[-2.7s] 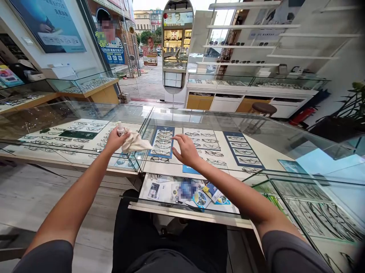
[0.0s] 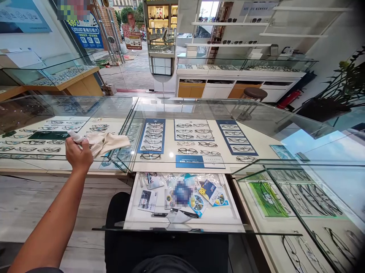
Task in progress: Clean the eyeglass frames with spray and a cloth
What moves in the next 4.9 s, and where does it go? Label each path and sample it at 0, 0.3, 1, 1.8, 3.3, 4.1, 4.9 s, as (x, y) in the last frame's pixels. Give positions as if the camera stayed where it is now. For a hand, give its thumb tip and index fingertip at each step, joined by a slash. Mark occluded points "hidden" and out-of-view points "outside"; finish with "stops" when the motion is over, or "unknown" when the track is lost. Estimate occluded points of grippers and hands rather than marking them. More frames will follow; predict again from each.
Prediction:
small white spray bottle: (77, 138) (76, 136) (132, 126) (135, 127) stops
thin-rimmed eyeglasses: (246, 159) (246, 159) (246, 159) (246, 159) (230, 157) (220, 145) (218, 144)
left hand: (86, 141)/(78, 143) (85, 139)/(75, 137) (136, 130)/(131, 125) (221, 165)/(222, 166) (230, 160)/(226, 162) (216, 145)/(211, 148) (225, 149)/(218, 140)

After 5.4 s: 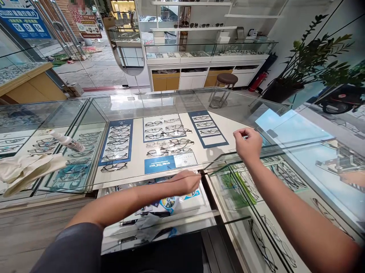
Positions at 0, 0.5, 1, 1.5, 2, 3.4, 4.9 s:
thin metal eyeglasses bunch: (207, 127) (207, 127) (207, 127) (206, 125) hidden (177, 121) (177, 118)

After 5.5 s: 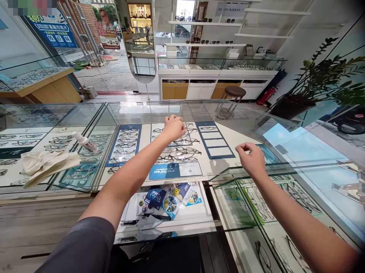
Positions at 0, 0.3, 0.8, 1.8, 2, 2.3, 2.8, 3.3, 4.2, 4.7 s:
thin metal eyeglasses bunch: (184, 129) (184, 130) (185, 130) (180, 136) stops
light wire-frame eyeglasses: (208, 129) (208, 129) (208, 129) (208, 129) (208, 129) (208, 129) (209, 129) (211, 139) (178, 169) (178, 115)
left hand: (185, 131)/(183, 134) (183, 131)/(181, 134) (184, 132)/(181, 134) (199, 161)/(199, 162) (202, 142)/(203, 143) (205, 137)/(204, 134) (207, 134)/(205, 132) (205, 147)/(206, 141) (150, 189)/(164, 173) (167, 116)/(171, 116)

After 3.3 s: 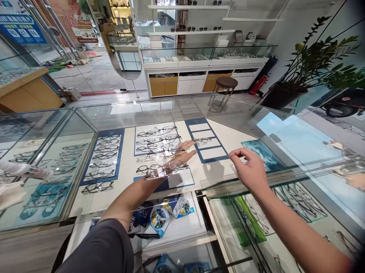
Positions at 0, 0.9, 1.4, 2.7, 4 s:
light wire-frame eyeglasses: (202, 141) (136, 223) (158, 119) (159, 127) (159, 127)
left hand: (196, 150)/(197, 143) (97, 253)/(127, 216) (145, 121)/(152, 119) (142, 134)/(140, 135) (133, 270)/(131, 272)
right hand: (232, 155)/(230, 159) (230, 152)/(229, 154) (230, 152)/(227, 155) (218, 165)/(218, 160) (217, 162)/(218, 158)

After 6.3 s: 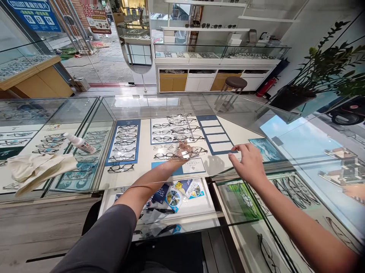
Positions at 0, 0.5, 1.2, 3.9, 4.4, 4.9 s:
brown-rimmed eyeglasses: hidden (190, 184) (162, 150) (151, 140) stops
black-framed eyeglasses: hidden hidden hidden (181, 132) (181, 144) (180, 156)

